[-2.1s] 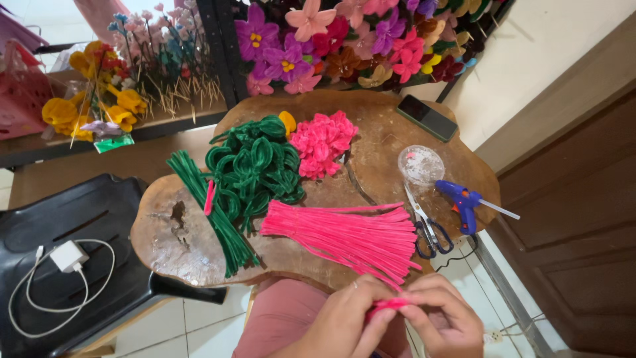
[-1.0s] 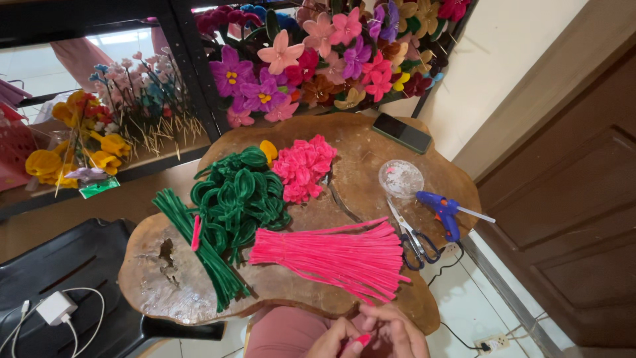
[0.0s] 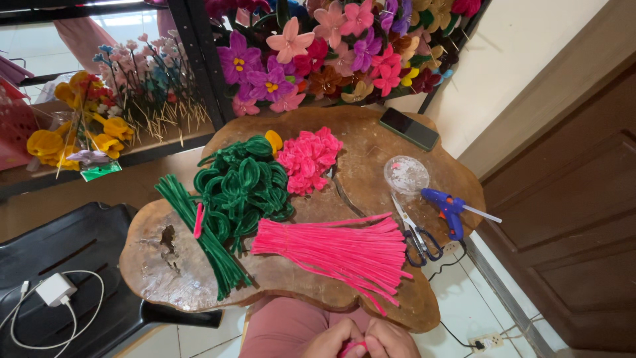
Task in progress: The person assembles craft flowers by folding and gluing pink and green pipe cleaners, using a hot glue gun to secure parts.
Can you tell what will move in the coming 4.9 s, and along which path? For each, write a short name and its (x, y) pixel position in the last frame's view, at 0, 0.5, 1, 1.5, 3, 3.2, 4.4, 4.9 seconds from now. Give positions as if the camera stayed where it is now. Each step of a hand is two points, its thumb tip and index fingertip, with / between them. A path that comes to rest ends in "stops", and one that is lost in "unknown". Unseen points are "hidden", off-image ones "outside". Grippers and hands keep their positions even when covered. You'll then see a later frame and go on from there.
folded pink pipe cleaner petal: (354, 347) (358, 341) (358, 337) (358, 325) (392, 332) stops
left hand: (367, 345)/(355, 345) (362, 340)/(356, 345) (364, 337)/(357, 341) (357, 328)/(350, 334) (372, 322)/(367, 316) (369, 317)/(365, 318) (360, 327)/(355, 332) (361, 331)/(355, 332)
right hand: (368, 334)/(372, 347) (386, 326)/(372, 329) (376, 324)/(377, 334) (417, 309)/(414, 320) (386, 326)/(379, 322) (385, 325)/(377, 323) (384, 348)/(382, 318) (388, 339)/(388, 326)

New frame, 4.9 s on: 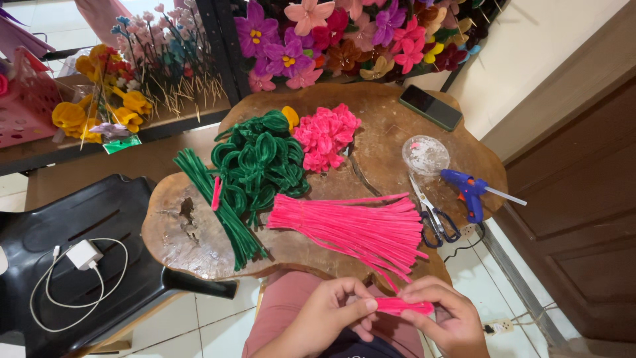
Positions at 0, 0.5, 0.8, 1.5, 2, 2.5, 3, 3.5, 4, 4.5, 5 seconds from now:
folded pink pipe cleaner petal: (402, 306) (401, 305) (397, 304) (398, 304) (399, 309) (397, 311) (399, 316) (399, 315) (401, 300) (392, 309) (392, 275)
left hand: (376, 305)/(369, 306) (375, 301)/(368, 305) (370, 300)/(364, 305) (371, 300)/(365, 305) (372, 304)/(367, 310) (370, 304)/(364, 308) (371, 310)/(364, 317) (373, 309)/(365, 315) (375, 301)/(377, 290) (385, 315)/(386, 320) (386, 280)/(400, 267)
right hand: (403, 314)/(404, 301) (406, 312)/(407, 304) (411, 310)/(409, 300) (415, 306)/(413, 301) (407, 323)/(409, 297) (409, 325)/(412, 304) (411, 325)/(415, 307) (419, 320)/(419, 313) (417, 308)/(413, 295) (402, 312)/(396, 305) (425, 298)/(414, 288)

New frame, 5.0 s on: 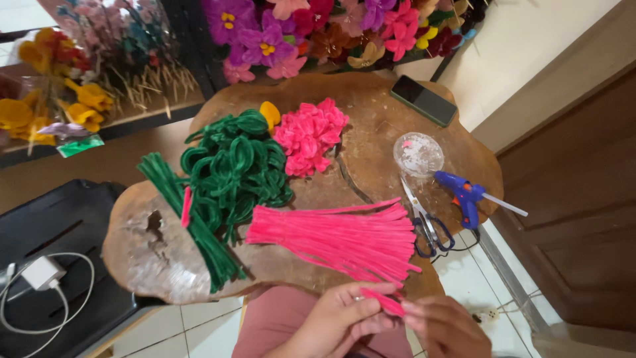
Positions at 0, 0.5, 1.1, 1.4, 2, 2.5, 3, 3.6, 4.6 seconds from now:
folded pink pipe cleaner petal: (384, 301) (397, 252) (397, 232) (396, 227) (393, 224) (366, 225) (368, 240) (373, 246) (426, 199)
blue hot glue gun: (464, 192) (464, 192) (464, 192) (464, 192) (464, 192) (464, 192) (484, 186) (475, 179) (474, 180)
left hand: (378, 306)/(393, 288) (396, 257)/(400, 240) (378, 216)/(398, 224) (378, 212)/(395, 221) (384, 215)/(394, 213) (367, 226)/(371, 231) (363, 231)/(381, 241) (373, 241)/(372, 240) (420, 196)/(419, 192)
right hand: (420, 334)/(409, 321) (418, 265)/(425, 262) (410, 248)/(415, 244) (414, 232)/(414, 231) (409, 232)/(410, 227) (469, 217)/(506, 207) (491, 190)/(484, 188) (471, 187)/(479, 172) (427, 199)/(423, 192)

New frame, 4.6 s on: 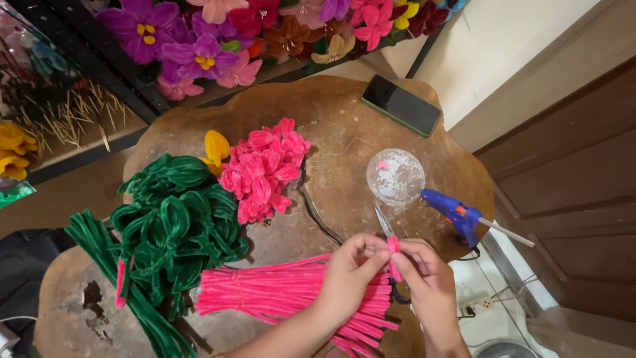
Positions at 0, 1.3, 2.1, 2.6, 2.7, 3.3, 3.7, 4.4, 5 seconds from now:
folded pink pipe cleaner petal: (395, 258) (415, 203) (412, 202) (408, 202) (406, 202) (422, 261) outside outside outside
left hand: (388, 254)/(386, 249) (362, 228)/(370, 191) (376, 228)/(373, 189) (371, 217)/(372, 193) (371, 218)/(372, 191) (368, 239)/(379, 226) outside outside outside
right hand: (396, 255)/(392, 246) (413, 202)/(418, 199) (410, 202)/(415, 199) (405, 202)/(409, 198) (403, 202)/(408, 200) (428, 256)/(414, 256) (390, 344)/(380, 321) outside outside

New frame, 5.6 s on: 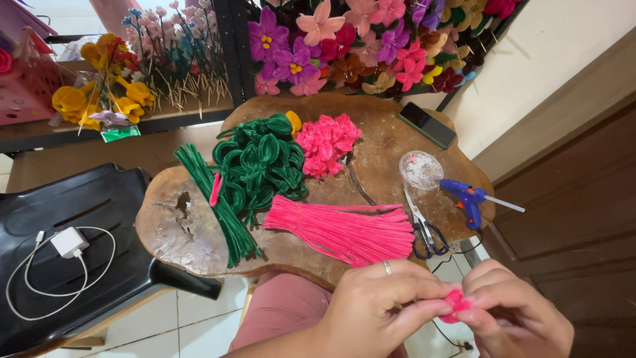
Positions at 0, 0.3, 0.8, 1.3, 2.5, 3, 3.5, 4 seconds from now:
folded pink pipe cleaner petal: (454, 305) (455, 307) (454, 312) (453, 315) (437, 313) (432, 310) (435, 310) (429, 282)
left hand: (448, 307)/(451, 291) (449, 309)/(455, 295) (448, 314)/(456, 297) (440, 313)/(460, 300) (453, 327)/(461, 333) (455, 322)/(460, 329) (451, 321)/(450, 334) (432, 289)/(433, 282)
right hand: (461, 309)/(465, 299) (460, 310)/(464, 303) (461, 313)/(493, 301) (462, 316)/(467, 301) (465, 315)/(460, 313) (469, 315)/(464, 309) (461, 325)/(448, 304) (441, 296)/(437, 271)

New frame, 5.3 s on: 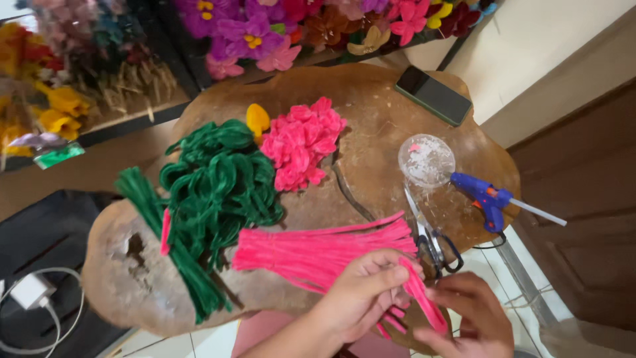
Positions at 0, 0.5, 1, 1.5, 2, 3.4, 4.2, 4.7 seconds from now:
folded pink pipe cleaner petal: (421, 295) (417, 260) (410, 229) (418, 232) (423, 198) (443, 219) (443, 206) (449, 208)
left hand: (407, 274)/(414, 268) (407, 241)/(412, 242) (395, 214)/(401, 213) (404, 229)/(402, 226) (418, 185)/(418, 180) (443, 179)/(438, 175) (440, 213)/(445, 205) (428, 198)/(429, 195)
right hand: (412, 331)/(431, 291) (410, 273)/(418, 265) (426, 270)/(441, 242) (435, 240)/(438, 233) (437, 212)/(441, 210) (434, 210)/(434, 203) (445, 221)/(441, 204) (457, 222)/(465, 212)

